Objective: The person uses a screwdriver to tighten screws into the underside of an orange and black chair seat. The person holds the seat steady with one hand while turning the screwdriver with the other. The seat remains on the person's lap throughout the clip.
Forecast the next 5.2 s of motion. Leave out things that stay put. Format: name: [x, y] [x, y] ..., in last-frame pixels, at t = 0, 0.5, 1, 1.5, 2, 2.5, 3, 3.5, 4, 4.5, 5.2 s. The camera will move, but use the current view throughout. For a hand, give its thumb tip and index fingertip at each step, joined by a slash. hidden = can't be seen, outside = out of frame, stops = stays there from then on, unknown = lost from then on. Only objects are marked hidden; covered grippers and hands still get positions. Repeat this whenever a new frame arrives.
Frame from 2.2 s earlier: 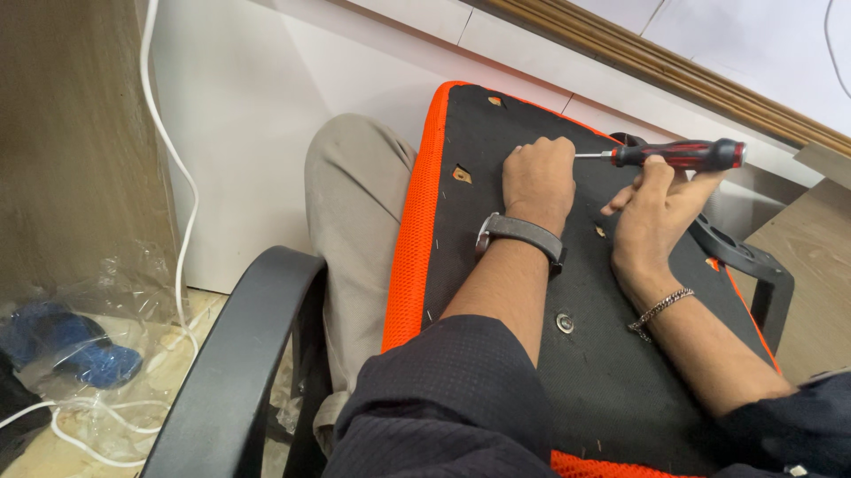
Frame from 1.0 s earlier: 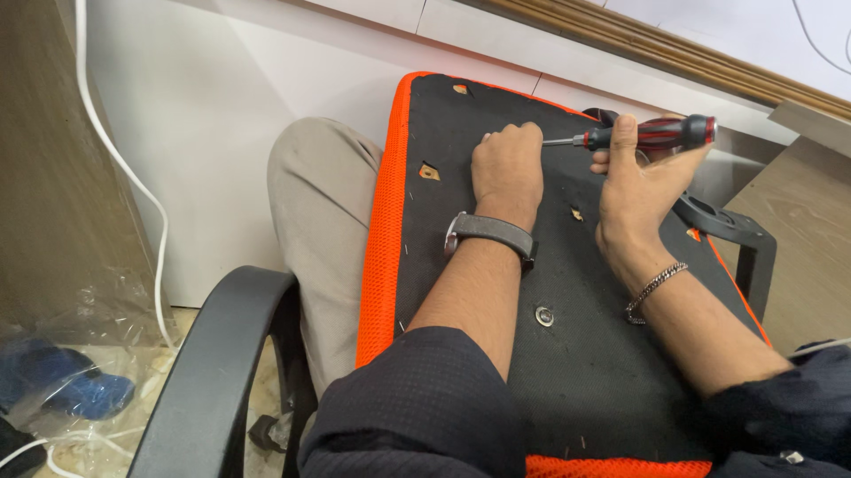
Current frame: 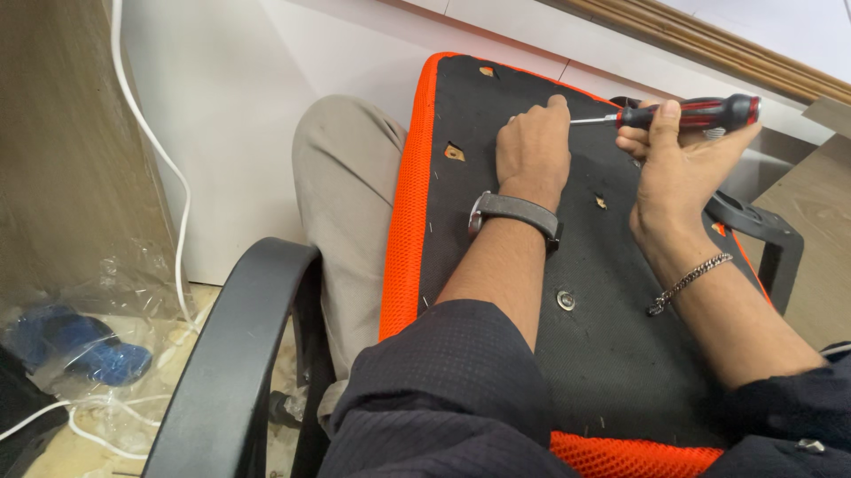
red and black screwdriver: [678, 114] [679, 104] [677, 88] [670, 107] [673, 96] [675, 89] [667, 62] [673, 70] [674, 74] [684, 84] [683, 85]
left hand: [551, 142]/[551, 125] [553, 144]/[550, 141] [548, 147]/[551, 147] [547, 137]/[550, 134] [544, 135]/[549, 143] [538, 127]/[540, 126] [538, 135]/[539, 132] [539, 136]/[540, 129] [542, 128]/[545, 126] stops
right hand: [670, 107]/[742, 95] [656, 102]/[682, 88] [660, 84]/[660, 82] [655, 105]/[661, 99] [660, 92]/[658, 92] [657, 73]/[679, 79] [636, 52]/[647, 53] [642, 58]/[652, 58] [654, 59]/[660, 67] [676, 72]/[692, 75] [675, 92]/[704, 79]

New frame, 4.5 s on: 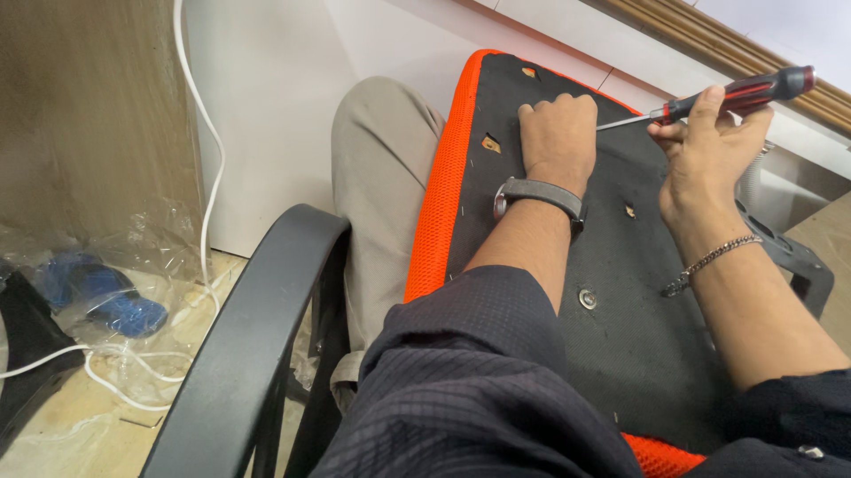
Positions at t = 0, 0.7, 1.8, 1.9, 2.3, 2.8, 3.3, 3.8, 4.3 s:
red and black screwdriver: [722, 98] [721, 100] [723, 124] [720, 127] [718, 125] [723, 128] [714, 132] [713, 118] [714, 133]
left hand: [576, 128]/[578, 130] [577, 129]/[582, 131] [603, 138]/[591, 140] [588, 147]/[586, 139] [621, 152]/[626, 137] [607, 158]/[607, 147] [632, 141]/[621, 141] [629, 134]/[611, 143] [631, 147]/[618, 146]
right hand: [715, 85]/[731, 90] [712, 106]/[742, 96] [709, 113]/[776, 109] [705, 114]/[754, 108] [696, 122]/[784, 120] [724, 115]/[726, 120] [688, 122]/[717, 128] [723, 148]/[808, 112] [747, 127]/[791, 108]

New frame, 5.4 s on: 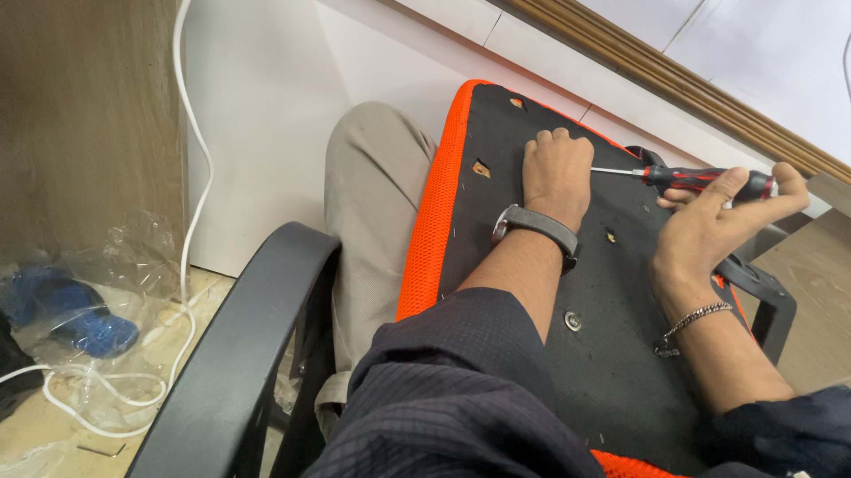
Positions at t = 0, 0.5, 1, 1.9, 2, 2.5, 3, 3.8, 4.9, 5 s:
red and black screwdriver: [695, 181] [688, 176] [689, 168] [695, 164] [694, 163] [693, 161] [692, 152] [695, 154] [692, 112] [696, 119]
left hand: [570, 177]/[573, 171] [568, 173]/[570, 164] [570, 159]/[571, 155] [596, 163]/[584, 157] [596, 163]/[584, 158] [598, 159]/[582, 151] [597, 155]/[583, 152] [577, 159]/[580, 157] [593, 168]/[590, 154] [592, 169]/[590, 157]
right hand: [739, 178]/[765, 169] [720, 173]/[751, 158] [692, 164]/[747, 151] [710, 175]/[785, 162] [712, 173]/[776, 157] [727, 168]/[780, 173] [702, 162]/[761, 145] [701, 152]/[760, 148] [695, 118]/[718, 105] [689, 113]/[706, 109]

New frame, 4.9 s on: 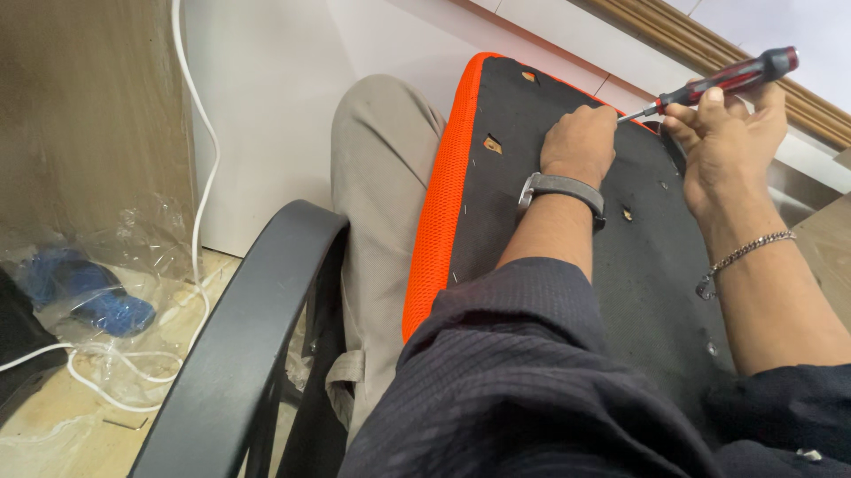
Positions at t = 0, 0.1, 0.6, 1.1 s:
red and black screwdriver: [711, 86] [716, 94] [725, 115] [723, 117]
right hand: [715, 92]/[740, 78] [709, 87]/[726, 83] [738, 111]/[789, 107] [731, 109]/[795, 98]

